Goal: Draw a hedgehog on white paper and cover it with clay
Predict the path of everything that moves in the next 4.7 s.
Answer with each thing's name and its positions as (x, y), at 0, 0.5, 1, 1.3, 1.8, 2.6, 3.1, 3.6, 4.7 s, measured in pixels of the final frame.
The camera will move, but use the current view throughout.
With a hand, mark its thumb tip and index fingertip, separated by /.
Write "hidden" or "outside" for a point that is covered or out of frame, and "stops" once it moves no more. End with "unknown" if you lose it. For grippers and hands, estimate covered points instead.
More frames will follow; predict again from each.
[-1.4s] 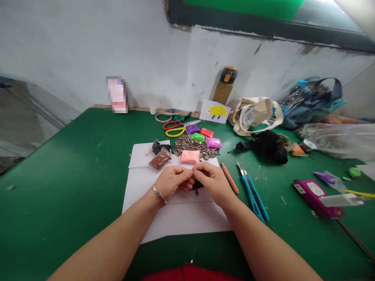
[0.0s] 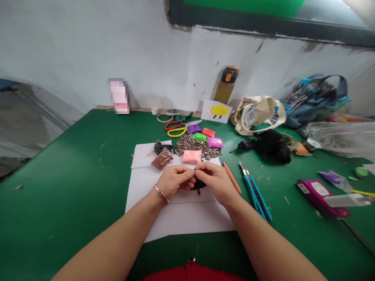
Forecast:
small brown clay piece: (195, 172) (195, 171) (195, 171) (195, 171) hidden hidden hidden (204, 188) hidden
left hand: (198, 171)/(195, 176) (199, 173)/(197, 177) (199, 171)/(197, 179) (195, 166)/(195, 176) (188, 165)/(187, 171) (191, 183)/(195, 181) stops
right hand: (195, 172)/(194, 172) (197, 170)/(195, 172) (197, 170)/(195, 174) (197, 171)/(196, 175) (193, 188)/(189, 193) (198, 184)/(196, 190) (198, 185)/(196, 190) (207, 183)/(199, 189) (204, 190)/(192, 190)

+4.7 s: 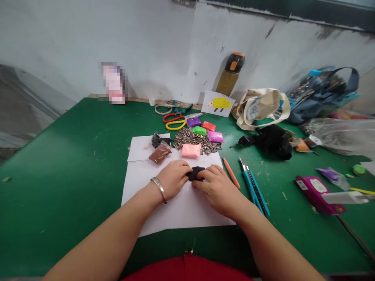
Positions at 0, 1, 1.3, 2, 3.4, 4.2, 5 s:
right hand: (203, 185)/(191, 185) (196, 183)/(197, 185) (200, 183)/(198, 183) (196, 181)/(196, 185) (215, 180)/(201, 179) (208, 177)/(194, 168) (214, 175)/(200, 168)

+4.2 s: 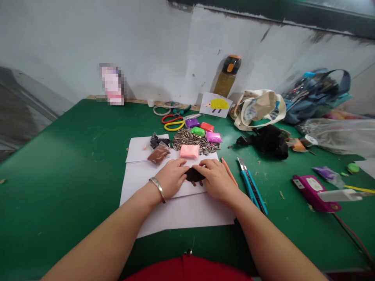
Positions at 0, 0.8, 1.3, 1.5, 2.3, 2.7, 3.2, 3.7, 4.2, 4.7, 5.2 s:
left hand: (186, 174)/(192, 174) (183, 174)/(194, 171) (182, 177)/(193, 175) (181, 178)/(192, 177) (183, 175)/(191, 177) (184, 175)/(192, 179) (182, 175)/(190, 179) (188, 181)/(193, 180) (189, 184)/(192, 177) (190, 184)/(191, 177) (182, 186)/(185, 171)
right hand: (207, 177)/(192, 168) (213, 175)/(198, 169) (215, 175)/(200, 170) (214, 175)/(200, 173) (219, 178)/(203, 179) (219, 179)/(203, 181) (218, 179)/(206, 184) (207, 176)/(209, 177) (206, 177)/(202, 171) (206, 177)/(202, 179) (202, 177)/(198, 173)

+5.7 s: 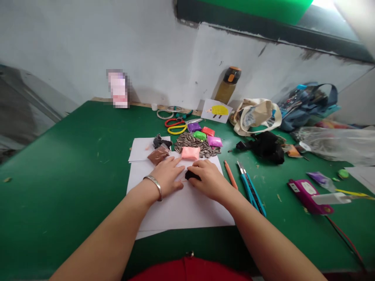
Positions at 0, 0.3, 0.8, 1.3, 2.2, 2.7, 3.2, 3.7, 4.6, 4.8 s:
right hand: (191, 179)/(187, 173) (190, 179)/(186, 173) (190, 178)/(185, 172) (190, 182)/(184, 175) (189, 185)/(186, 183) (190, 185)/(186, 182) (193, 181)/(189, 173) (209, 170)/(196, 166) (213, 171)/(200, 169) (212, 173)/(201, 176)

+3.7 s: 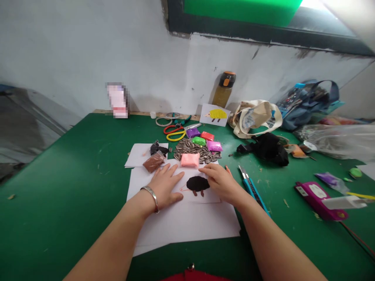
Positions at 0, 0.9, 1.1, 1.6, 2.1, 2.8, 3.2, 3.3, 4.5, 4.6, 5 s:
left hand: (181, 197)/(183, 174) (180, 196)/(183, 174) (180, 197)/(183, 174) (183, 202)/(183, 174) (183, 202)/(183, 174) (183, 204)/(182, 175) (182, 199)/(181, 173) (184, 198)/(181, 172) stops
right hand: (210, 177)/(196, 173) (214, 178)/(201, 176) (213, 180)/(202, 183) (214, 182)/(206, 191) (218, 184)/(207, 191) (214, 186)/(210, 193) (211, 189)/(206, 189) (209, 187)/(205, 185) (205, 183)/(202, 183) (201, 183)/(197, 179) (188, 184)/(182, 183)

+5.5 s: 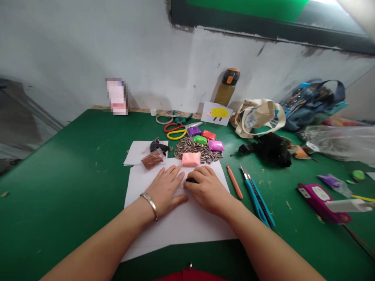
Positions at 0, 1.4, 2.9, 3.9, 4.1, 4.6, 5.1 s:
right hand: (189, 189)/(184, 187) (190, 192)/(188, 192) (189, 193)/(188, 193) (193, 188)/(185, 185) (194, 188)/(187, 186) (204, 178)/(196, 178) (210, 179)/(206, 188)

